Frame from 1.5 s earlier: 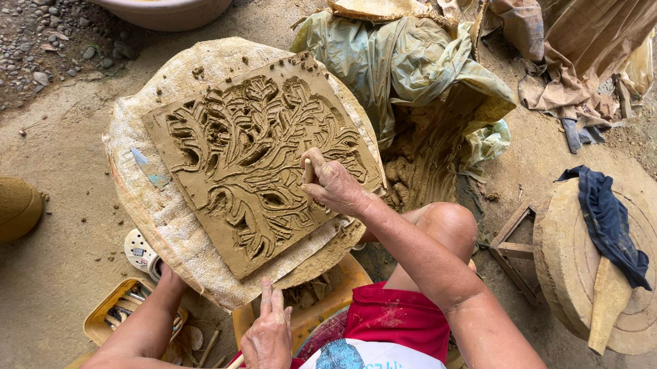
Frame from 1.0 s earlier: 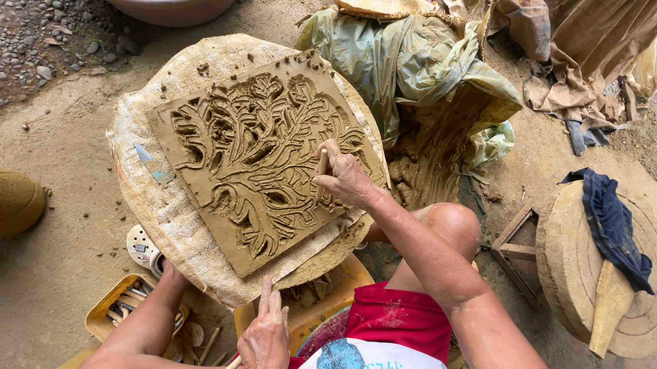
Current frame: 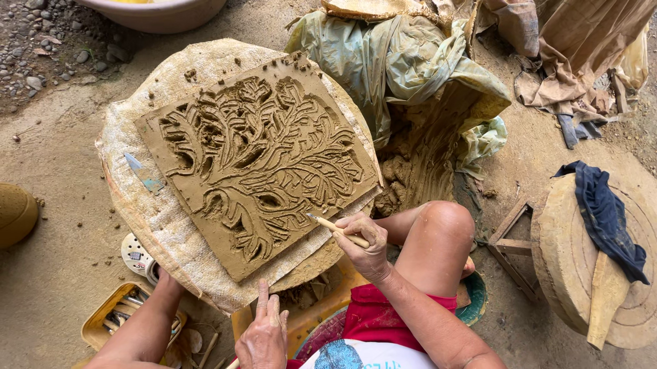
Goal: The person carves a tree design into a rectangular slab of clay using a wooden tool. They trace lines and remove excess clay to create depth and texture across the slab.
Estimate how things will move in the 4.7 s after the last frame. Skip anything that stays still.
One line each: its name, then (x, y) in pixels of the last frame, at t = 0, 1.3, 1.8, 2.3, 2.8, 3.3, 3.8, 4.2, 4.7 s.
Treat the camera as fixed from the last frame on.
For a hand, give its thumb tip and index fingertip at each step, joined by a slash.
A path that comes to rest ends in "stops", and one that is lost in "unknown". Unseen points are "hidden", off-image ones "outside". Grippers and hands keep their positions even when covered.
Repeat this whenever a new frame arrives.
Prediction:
wooden carving tool with metal tip: (340, 232) (350, 262) (361, 269) (354, 204) (346, 214) (339, 231) (320, 247) (321, 245) (352, 212)
plain wooden stick tool: (234, 364) (245, 351) (253, 340) (240, 362) (239, 361) (242, 357) (247, 358) stops
left hand: (282, 316)/(273, 297) (303, 304)/(287, 278) (312, 305)/(304, 303) (294, 308)/(279, 281) (295, 308)/(282, 307) (298, 304)/(284, 305) (305, 308)/(291, 302) (305, 309)/(292, 294) (305, 310)/(290, 295)
right hand: (335, 233)/(345, 234) (344, 268)/(343, 266) (344, 286)/(347, 284) (344, 200)/(349, 201) (337, 210)/(342, 213) (325, 221)/(329, 226) (310, 240)/(313, 240) (312, 238)/(315, 242) (345, 209)/(349, 210)

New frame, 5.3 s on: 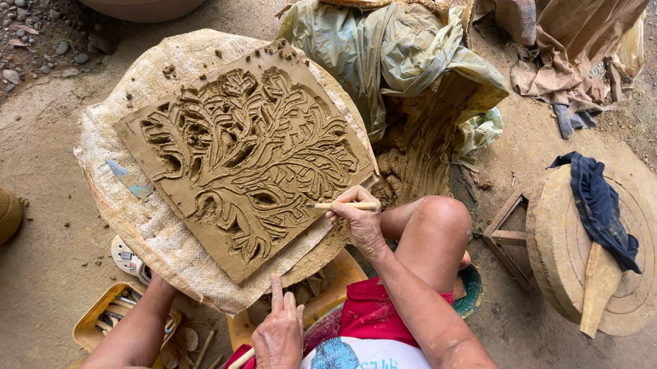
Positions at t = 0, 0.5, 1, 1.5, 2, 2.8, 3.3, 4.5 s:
wooden carving tool with metal tip: (344, 206) (346, 219) (337, 283) (358, 260) (334, 228) (331, 245) (328, 213) (323, 201)
plain wooden stick tool: (242, 359) (241, 359) (240, 351) (233, 351) (236, 361) (235, 367) (234, 368) outside
left hand: (298, 308)/(284, 293) (299, 312)/(284, 294) (296, 305)/(278, 284) (294, 307)/(282, 315) (290, 309)/(279, 283) (291, 314)/(280, 286) (288, 315)/(276, 288) (277, 313)/(264, 286)
right hand: (335, 203)/(340, 203) (334, 215)/(339, 217) (324, 284)/(333, 282) (330, 268)/(345, 268) (322, 224)/(328, 227) (323, 246)/(328, 245) (316, 215)/(325, 214) (317, 209)/(322, 205)

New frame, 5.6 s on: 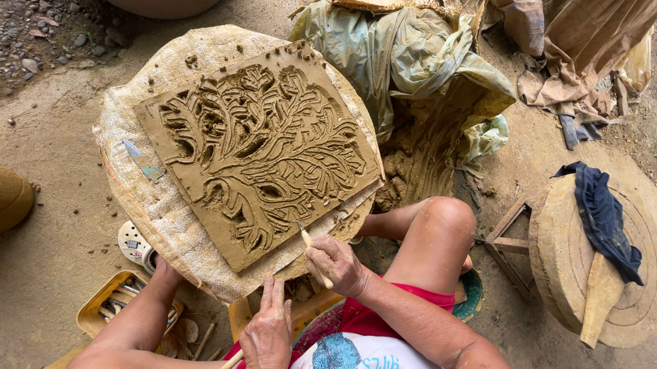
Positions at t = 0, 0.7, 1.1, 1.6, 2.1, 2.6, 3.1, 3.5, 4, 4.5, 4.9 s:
wooden carving tool with metal tip: (315, 256) (326, 250) (333, 244) (331, 300) (351, 237) (340, 226) (330, 276) (349, 224) (338, 203) (334, 205) (336, 209)
plain wooden stick tool: (233, 360) (224, 363) (222, 363) (243, 336) (229, 352) (236, 357) (241, 339) (239, 353) stops
left hand: (286, 304)/(276, 278) (276, 306)/(270, 279) (275, 308)/(268, 278) (304, 302)/(298, 290) (293, 303)/(277, 303) (295, 306)/(284, 286) (300, 299)/(290, 277) (301, 301)/(283, 281) (297, 306)/(282, 281) stops
right hand: (306, 257)/(307, 251) (320, 252)/(319, 245) (323, 245)/(322, 241) (326, 310)/(327, 306) (339, 236)/(344, 242) (331, 221)/(333, 227) (316, 279)/(329, 280) (336, 224)/(340, 229) (326, 201)/(332, 203) (323, 203)/(331, 206) (325, 206)/(333, 210)

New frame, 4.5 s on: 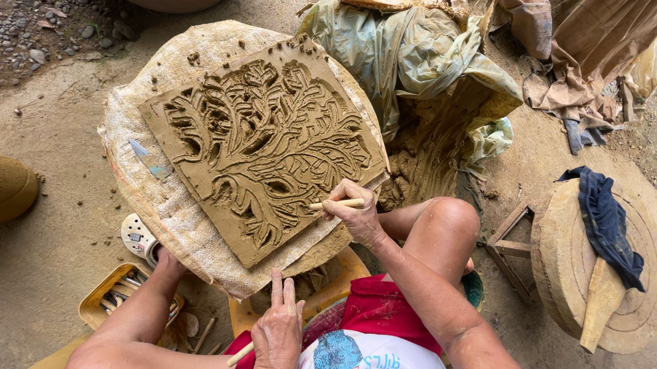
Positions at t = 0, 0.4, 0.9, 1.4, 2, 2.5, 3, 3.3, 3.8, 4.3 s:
wooden carving tool with metal tip: (337, 204) (339, 208) (326, 247) (314, 245) (319, 242) (335, 241) (333, 239) (326, 234) (341, 294) (366, 236)
plain wooden stick tool: (240, 354) (240, 354) (245, 353) (250, 350) (254, 350) (253, 350) (252, 349) (249, 349) (247, 333) (242, 340)
left hand: (299, 306)/(283, 278) (299, 306)/(283, 278) (305, 305)/(292, 276) (309, 310)/(295, 286) (312, 308)/(296, 291) (312, 307)/(297, 295) (313, 307)/(297, 292) (309, 306)/(294, 290) (310, 301)/(303, 280) (308, 303)/(296, 314)
right hand: (326, 201)/(333, 205) (328, 204)/(335, 209) (315, 242)/(318, 240) (306, 241)/(308, 235) (314, 239)/(314, 236) (326, 241)/(328, 235) (325, 238)/(325, 234) (320, 236)/(319, 231) (337, 303)/(337, 298) (348, 240)/(350, 243)

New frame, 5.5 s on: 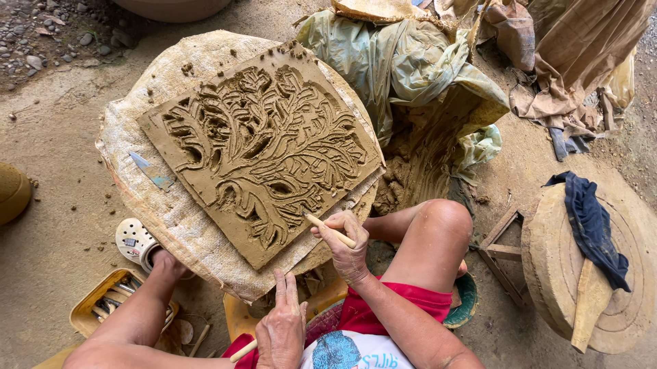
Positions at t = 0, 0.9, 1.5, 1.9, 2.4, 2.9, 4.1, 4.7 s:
wooden carving tool with metal tip: (330, 231) (288, 189) (278, 189) (281, 187) (294, 205) (329, 284) (305, 249) (352, 233)
plain wooden stick tool: (244, 351) (231, 357) (218, 364) (212, 367) (211, 366) (230, 339) (238, 346) (245, 338)
left hand: (305, 306)/(287, 271) (292, 301)/(271, 277) (277, 301)/(256, 280) (269, 304)/(249, 279) (267, 300)/(247, 275) (292, 302)/(286, 295) (301, 305)/(289, 272) (300, 285)/(292, 274)
right hand: (322, 226)/(324, 227) (288, 200)/(282, 182) (277, 202)/(270, 182) (278, 195)/(275, 177) (288, 209)/(288, 194) (322, 294)/(328, 288) (296, 245)/(302, 247) (351, 232)/(355, 231)

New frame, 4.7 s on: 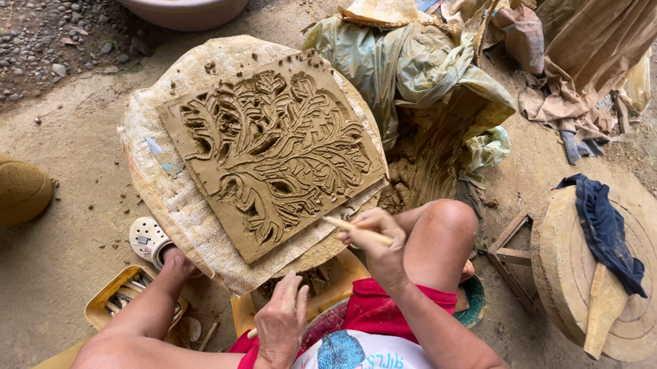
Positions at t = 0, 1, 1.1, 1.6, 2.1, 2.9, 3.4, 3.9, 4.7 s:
wooden carving tool with metal tip: (356, 231) (368, 228) (376, 231) (389, 233) (414, 229) (414, 235) (406, 239) (379, 239) (360, 259)
plain wooden stick tool: (253, 333) (246, 269) (249, 259) (246, 244) (271, 347) (226, 364) (228, 347) (219, 348) (227, 352)
clay slab with carved tree: (271, 154) (271, 154) (271, 154) (271, 154) (300, 160) (303, 178) (291, 167) (304, 168) (303, 176)
round turntable covered with woven sack: (254, 163) (254, 163) (254, 163) (254, 163) (287, 175) (287, 197) (279, 191) (294, 194) (297, 202)
left hand: (306, 283)/(298, 273) (295, 224)/(296, 213) (292, 215)/(294, 205) (282, 208)/(288, 215) (320, 295)/(302, 295) (285, 303)/(275, 304) (263, 287)/(262, 262) (249, 286)/(236, 274) (278, 295)/(275, 287)
right hand: (355, 230)/(359, 229) (369, 226)/(371, 226) (374, 229)/(376, 228) (389, 231)/(392, 232) (415, 229)/(409, 224) (395, 239)/(397, 240) (384, 244)/(388, 242) (363, 257)/(359, 247) (357, 263)/(350, 245)

